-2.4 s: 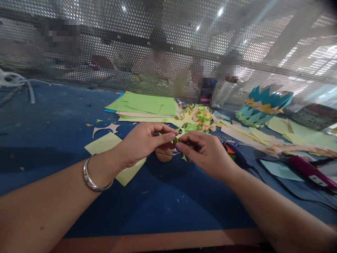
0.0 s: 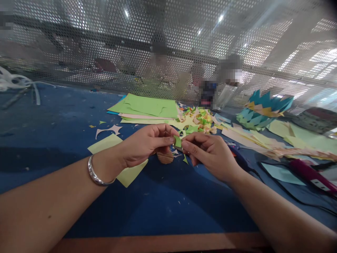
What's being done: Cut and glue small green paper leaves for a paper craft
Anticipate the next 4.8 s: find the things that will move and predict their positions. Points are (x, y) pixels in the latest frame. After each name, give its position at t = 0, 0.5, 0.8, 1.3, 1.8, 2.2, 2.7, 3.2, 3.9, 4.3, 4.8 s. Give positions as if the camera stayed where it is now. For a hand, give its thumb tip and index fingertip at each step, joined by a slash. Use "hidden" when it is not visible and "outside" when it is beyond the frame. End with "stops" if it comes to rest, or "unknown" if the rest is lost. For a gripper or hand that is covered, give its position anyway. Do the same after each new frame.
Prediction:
left hand: (179, 140)/(177, 138) (180, 139)/(175, 135) (183, 139)/(175, 136) (180, 143)/(175, 131) (179, 140)/(171, 128) (176, 139)/(171, 132) (177, 141)/(174, 134) (176, 142)/(171, 134) (174, 145)/(173, 131) (176, 145)/(179, 128) (177, 140)/(173, 125)
right hand: (180, 145)/(182, 149) (180, 144)/(180, 150) (182, 144)/(180, 149) (182, 144)/(181, 150) (183, 145)/(181, 150) (182, 145)/(181, 149) (183, 143)/(183, 147) (186, 144)/(184, 148) (188, 146)/(187, 151) stops

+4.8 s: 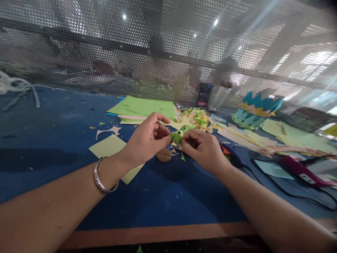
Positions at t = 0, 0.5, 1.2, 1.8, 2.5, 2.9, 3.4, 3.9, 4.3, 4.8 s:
small green paper leaf: (176, 138) (175, 138) (176, 138) (171, 136) (168, 135) (171, 136) (172, 136) (172, 139) (172, 142) (172, 144)
blue hot glue gun: (232, 153) (232, 153) (232, 153) (223, 147) (246, 143) (258, 125) (233, 122) (212, 129) (207, 142) (207, 142)
left hand: (174, 139)/(171, 125) (173, 139)/(169, 126) (174, 139)/(169, 126) (168, 136)/(163, 126) (163, 136)/(161, 127) (169, 137)/(163, 126) (168, 136)/(163, 128) (168, 138)/(165, 135) (168, 141)/(168, 141) (167, 143)/(168, 142)
right hand: (185, 145)/(186, 148) (181, 144)/(182, 147) (182, 141)/(185, 147) (228, 152)/(234, 153) (249, 146)/(258, 154) (262, 132)/(257, 135) (233, 126)/(228, 129) (206, 141)/(214, 149) (202, 153)/(202, 157) unknown

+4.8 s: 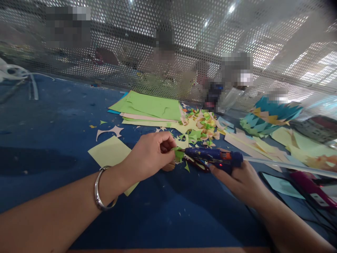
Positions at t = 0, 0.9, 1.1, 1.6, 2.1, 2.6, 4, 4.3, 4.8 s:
small green paper leaf: (179, 155) (179, 156) (179, 157) (179, 157) (179, 153) (180, 146) (185, 150) (181, 159) (172, 175)
blue hot glue gun: (218, 157) (219, 159) (219, 158) (219, 158) (234, 148) (240, 152) (247, 173) stops
left hand: (173, 153)/(175, 152) (174, 154)/(175, 154) (174, 156)/(175, 155) (174, 157)/(175, 155) (174, 150)/(175, 151) (175, 147)/(174, 147) (188, 156)/(180, 157) (176, 143)/(173, 138) (164, 138)/(169, 135)

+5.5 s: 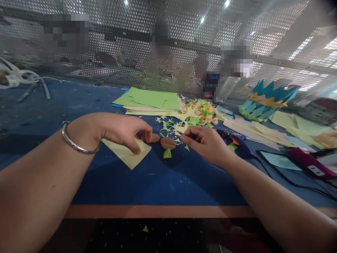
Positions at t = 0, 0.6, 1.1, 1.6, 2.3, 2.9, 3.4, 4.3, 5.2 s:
pale yellow paper sheet: (128, 151) (126, 151) (132, 137) (144, 141) (143, 135) (145, 141) (153, 147) (147, 148) (146, 149)
small dark red thread snips: hidden hidden (191, 141) (189, 136) (187, 142) (190, 133) (192, 122) (184, 129) (183, 130)
left hand: (140, 151)/(149, 143) (139, 149)/(143, 146) (154, 125)/(157, 119) (163, 122)/(163, 116) (160, 104)/(157, 111) (170, 117)/(169, 121) (170, 133)/(175, 123) (170, 131)/(175, 131) (171, 131)/(174, 133)
right hand: (182, 138)/(187, 144) (184, 136)/(189, 142) (194, 136)/(197, 139) (194, 139)/(196, 142) (185, 146)/(189, 143) (188, 131)/(189, 137) (188, 124)/(190, 123) (184, 130)/(183, 134) (182, 131)/(183, 137)

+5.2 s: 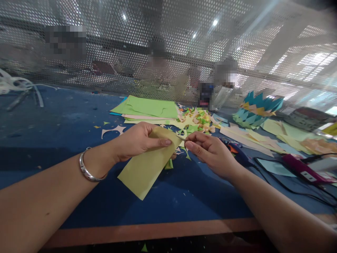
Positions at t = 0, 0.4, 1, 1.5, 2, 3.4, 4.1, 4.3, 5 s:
pale yellow paper sheet: (149, 161) (151, 162) (153, 172) (147, 178) (144, 180) (153, 175) (153, 179) (153, 182) (155, 176)
left hand: (176, 143)/(177, 144) (176, 142)/(177, 147) (179, 147)/(179, 152) (179, 151)/(178, 155) (179, 151)/(175, 157) (177, 144)/(175, 150) (179, 148)/(176, 153) (180, 151)/(179, 154) (179, 144)/(177, 151)
right hand: (186, 142)/(186, 147) (186, 143)/(188, 149) (185, 144)/(187, 151) (184, 147)/(186, 153) (183, 149)/(187, 155) (184, 146)/(188, 153) (184, 147)/(188, 155) (183, 148)/(186, 155) (186, 145)/(191, 153)

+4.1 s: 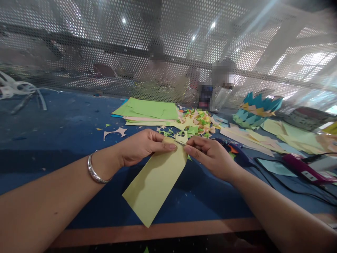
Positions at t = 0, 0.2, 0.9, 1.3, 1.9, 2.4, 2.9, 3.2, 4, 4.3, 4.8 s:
pale yellow paper sheet: (155, 179) (155, 182) (157, 176) (157, 181) (160, 186) (159, 189) (157, 190) (156, 191) (150, 194) (149, 195) (149, 198)
left hand: (181, 149)/(178, 154) (181, 152)/(180, 155) (180, 145)/(178, 151) (181, 149)/(180, 156) (185, 149)/(183, 159) (185, 152)/(182, 162) (186, 156)/(182, 165) (186, 154)/(182, 165) (184, 149)/(183, 158) (183, 147)/(182, 154) (188, 151)/(182, 163)

